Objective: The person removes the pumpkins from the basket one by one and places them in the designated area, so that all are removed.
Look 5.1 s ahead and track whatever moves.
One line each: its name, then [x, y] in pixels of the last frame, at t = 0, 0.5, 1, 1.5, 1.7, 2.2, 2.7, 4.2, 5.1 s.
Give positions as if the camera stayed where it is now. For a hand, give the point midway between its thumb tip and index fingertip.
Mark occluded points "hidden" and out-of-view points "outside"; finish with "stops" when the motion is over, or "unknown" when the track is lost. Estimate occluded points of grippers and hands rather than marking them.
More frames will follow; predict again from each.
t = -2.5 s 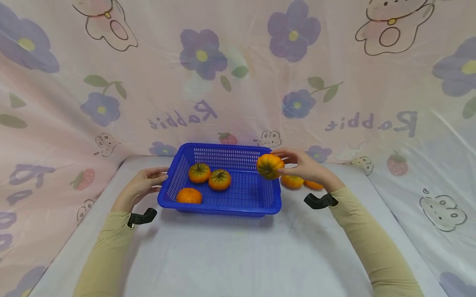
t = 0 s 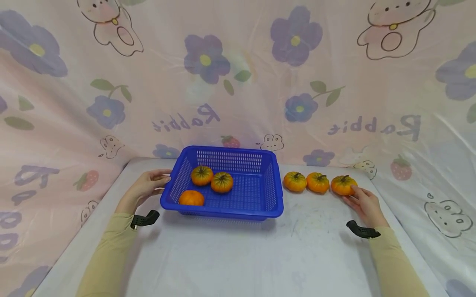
right hand: [359, 187] [358, 187] [355, 188] [362, 188] [367, 183] [345, 159] [302, 149] [231, 174] [222, 182]

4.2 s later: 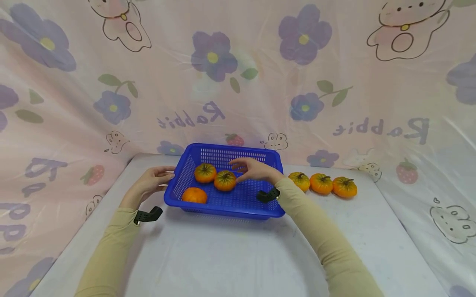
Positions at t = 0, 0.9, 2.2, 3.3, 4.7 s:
small orange pumpkin: [225, 181] [224, 182] [224, 187] [226, 181] [258, 177]
right hand: [234, 173] [225, 181] [223, 187] [227, 181] [261, 176]

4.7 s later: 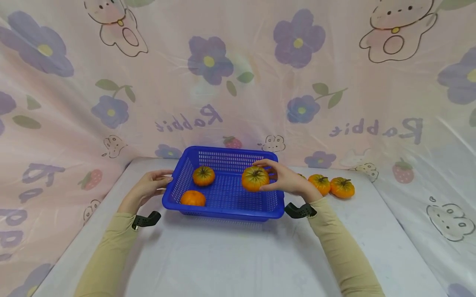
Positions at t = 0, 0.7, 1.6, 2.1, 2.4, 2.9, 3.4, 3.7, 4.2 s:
small orange pumpkin: [255, 178] [287, 178] [304, 195] [302, 205] stops
right hand: [259, 178] [293, 177] [310, 196] [308, 204] [307, 206] [307, 206] [310, 205] [316, 199] [311, 188]

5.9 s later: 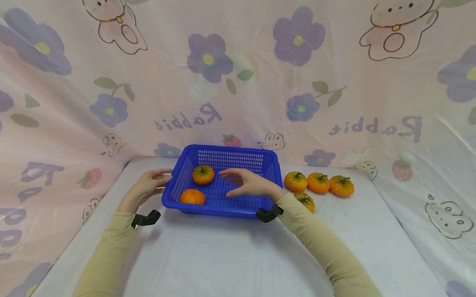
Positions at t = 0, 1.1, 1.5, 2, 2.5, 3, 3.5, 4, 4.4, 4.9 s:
right hand: [224, 186] [198, 191] [195, 191] [192, 197] [192, 199] [193, 199] [192, 199] [193, 197] [193, 194] [192, 192]

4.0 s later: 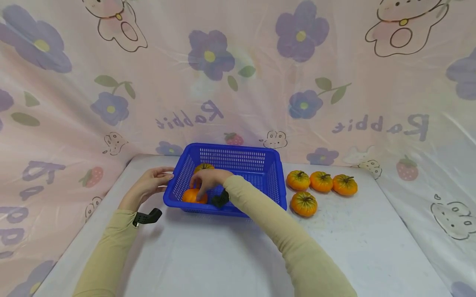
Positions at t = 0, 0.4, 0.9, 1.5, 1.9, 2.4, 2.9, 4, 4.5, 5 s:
small orange pumpkin: [194, 196] [195, 196] [195, 195] [195, 194] [194, 193] [193, 192] [194, 191] [223, 179] [250, 166] [300, 164]
right hand: [194, 196] [194, 193] [194, 191] [195, 194] [194, 191] [194, 191] [195, 190] [223, 175] [255, 159] [311, 159]

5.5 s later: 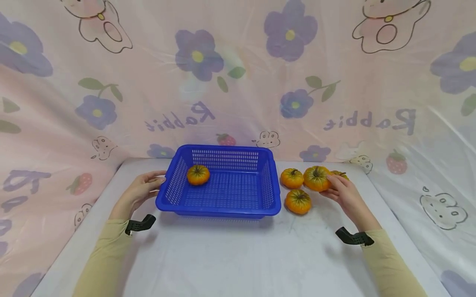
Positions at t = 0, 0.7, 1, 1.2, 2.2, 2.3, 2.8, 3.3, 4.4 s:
small orange pumpkin: [318, 178] [329, 197] [328, 199] [326, 200] stops
right hand: [331, 176] [343, 194] [341, 197] [340, 197] [342, 198] [345, 196] [340, 179] [309, 167] [243, 159]

